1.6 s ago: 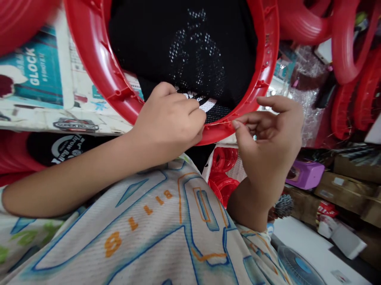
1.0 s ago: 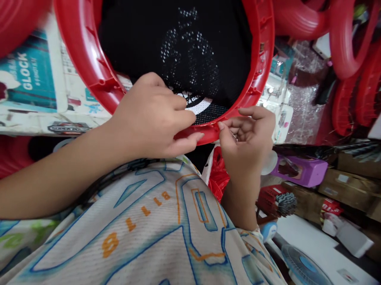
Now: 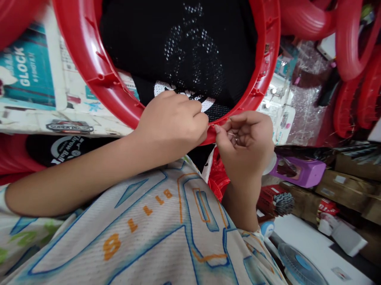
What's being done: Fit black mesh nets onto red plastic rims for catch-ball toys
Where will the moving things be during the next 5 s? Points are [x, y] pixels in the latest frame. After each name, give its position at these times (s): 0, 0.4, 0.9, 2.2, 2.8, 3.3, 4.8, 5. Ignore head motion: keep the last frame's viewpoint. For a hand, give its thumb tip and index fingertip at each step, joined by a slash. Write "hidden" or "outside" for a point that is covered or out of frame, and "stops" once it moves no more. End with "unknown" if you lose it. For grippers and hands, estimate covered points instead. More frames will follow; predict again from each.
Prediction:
red plastic rim: [171, 22] [172, 22] [171, 30] [169, 35] [169, 44] [168, 46] [173, 58] [172, 57]
left hand: [208, 120]/[190, 128] [209, 120]/[192, 127] [203, 123]/[189, 131] [203, 121]/[189, 129] [206, 123]/[188, 130] [198, 123]/[187, 131] [204, 123]/[188, 131] [193, 125]/[181, 133]
right hand: [219, 127]/[228, 116] [219, 127]/[224, 121] [214, 125]/[210, 130] [217, 129]/[214, 138] [218, 128]/[217, 139] [215, 128]/[211, 135] stops

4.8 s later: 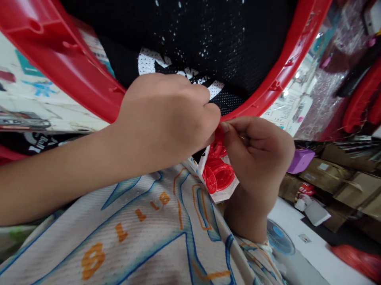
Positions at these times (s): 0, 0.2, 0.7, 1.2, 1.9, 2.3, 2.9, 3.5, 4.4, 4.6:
red plastic rim: [167, 6] [166, 5] [168, 3] outside outside outside outside outside outside outside
left hand: [209, 116]/[188, 125] [194, 117]/[179, 127] [207, 116]/[181, 123] [211, 118]/[183, 124] [194, 140]/[156, 132] [193, 145]/[161, 131] [193, 130]/[177, 134] [187, 127]/[162, 124] [207, 120]/[190, 131] [206, 120]/[189, 129]
right hand: [224, 124]/[218, 131] [225, 126]/[217, 131] [229, 131]/[224, 133] [250, 113]/[242, 118] [219, 129]/[218, 131] [206, 134]/[205, 139] [233, 130]/[232, 136] [226, 129]/[225, 136] [227, 129]/[222, 131] [227, 125]/[223, 129]

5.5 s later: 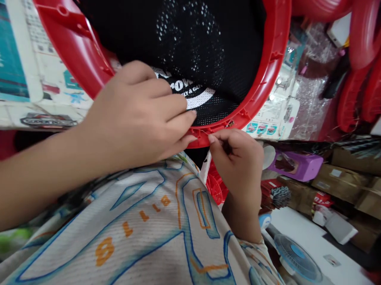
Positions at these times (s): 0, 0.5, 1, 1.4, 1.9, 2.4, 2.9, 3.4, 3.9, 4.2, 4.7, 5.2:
red plastic rim: [168, 17] [167, 17] [179, 15] [171, 18] [172, 19] [173, 19] [172, 17] [172, 16] [173, 19] [174, 18] [172, 30] [170, 33]
left hand: [195, 133]/[183, 119] [199, 122]/[184, 129] [190, 132]/[171, 125] [199, 125]/[188, 137] [203, 126]/[190, 132] [207, 125]/[189, 132] [205, 132]/[195, 133] [186, 131]/[178, 132] [186, 127]/[175, 131] [188, 127]/[182, 128] [192, 126]/[181, 128] [193, 125]/[179, 128]
right hand: [212, 137]/[210, 143] [221, 128]/[219, 131] [209, 135]/[209, 140] [210, 136]/[208, 139] [215, 135]/[217, 140] [223, 135]/[218, 130] [211, 137]/[207, 130] [208, 134]/[206, 132] [209, 132]/[210, 136] [210, 141]/[207, 144] [207, 140]/[200, 133] [199, 144]/[184, 127]

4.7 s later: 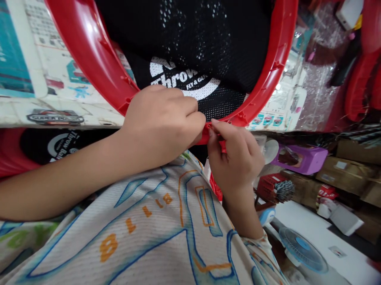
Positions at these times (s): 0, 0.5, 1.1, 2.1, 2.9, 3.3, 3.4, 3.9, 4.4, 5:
red plastic rim: [177, 14] [177, 16] [176, 3] [170, 5] [171, 2] [171, 0] [174, 2] [175, 8] outside [212, 43]
left hand: [198, 119]/[187, 122] [200, 117]/[184, 122] [197, 120]/[187, 120] [197, 109]/[188, 123] [199, 111]/[186, 121] [197, 114]/[191, 119] [197, 115]/[192, 120] [198, 117]/[190, 121] [198, 124]/[198, 122] [114, 47]/outside
right hand: [215, 132]/[208, 126] [208, 136]/[193, 119] [211, 116]/[213, 96] [204, 136]/[191, 120] [213, 121]/[213, 94] [215, 127]/[219, 110] [210, 126]/[216, 108] [207, 127]/[208, 120] [217, 139]/[221, 132] [254, 114]/[266, 105]

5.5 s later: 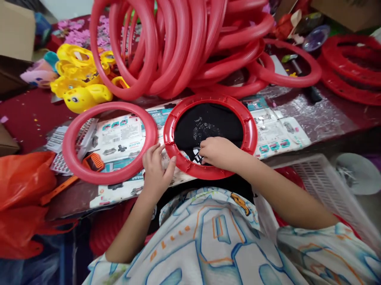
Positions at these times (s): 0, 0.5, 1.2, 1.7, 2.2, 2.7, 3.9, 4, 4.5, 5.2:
red plastic rim: [210, 137] [212, 137] [212, 137] [212, 137] [212, 137] [207, 141] [217, 142] stops
black mesh net with white logo: [207, 142] [208, 133] [270, 76] [256, 91] [254, 86] [258, 86] [250, 85] [237, 101] [201, 154] [202, 150]
left hand: [174, 157]/[167, 144] [202, 153]/[204, 129] [211, 162]/[218, 127] [206, 141]/[208, 125] [212, 140]/[207, 123] [181, 118]/[179, 105] [221, 101]/[219, 101] [220, 108]/[212, 91] [198, 137]/[185, 152] [190, 142]/[197, 137]
right hand: [202, 158]/[205, 158] [214, 120]/[215, 128] [290, 31]/[275, 35] [278, 52]/[269, 57] [284, 49]/[272, 60] [286, 46]/[279, 55] [292, 29]/[275, 32] [289, 35]/[270, 43] [202, 166]/[199, 167] [218, 147]/[218, 134]

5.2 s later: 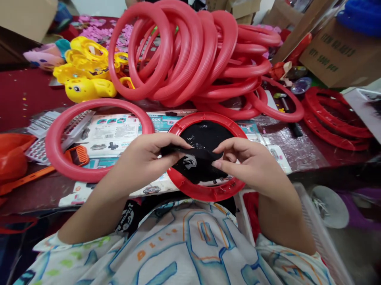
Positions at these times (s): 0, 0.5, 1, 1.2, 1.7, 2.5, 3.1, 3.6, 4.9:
red plastic rim: [206, 155] [206, 155] [206, 155] [206, 155] [206, 155] [198, 165] [196, 167] [198, 169] hidden
black mesh net with white logo: [193, 162] [202, 179] [209, 204] [208, 165] [207, 153] [201, 151] [199, 152] [200, 154] hidden
left hand: [185, 153]/[192, 149] [187, 176]/[199, 187] [169, 213]/[175, 200] [200, 147]/[196, 141] [199, 120]/[199, 121] [192, 129]/[191, 132] [188, 127]/[187, 133] [189, 128]/[185, 135] unknown
right hand: [210, 163]/[212, 150] [239, 174]/[228, 170] [224, 195]/[222, 198] [212, 130]/[211, 135] [208, 122]/[208, 122] [205, 127]/[197, 127] [203, 131]/[194, 130] [201, 133]/[193, 130] unknown

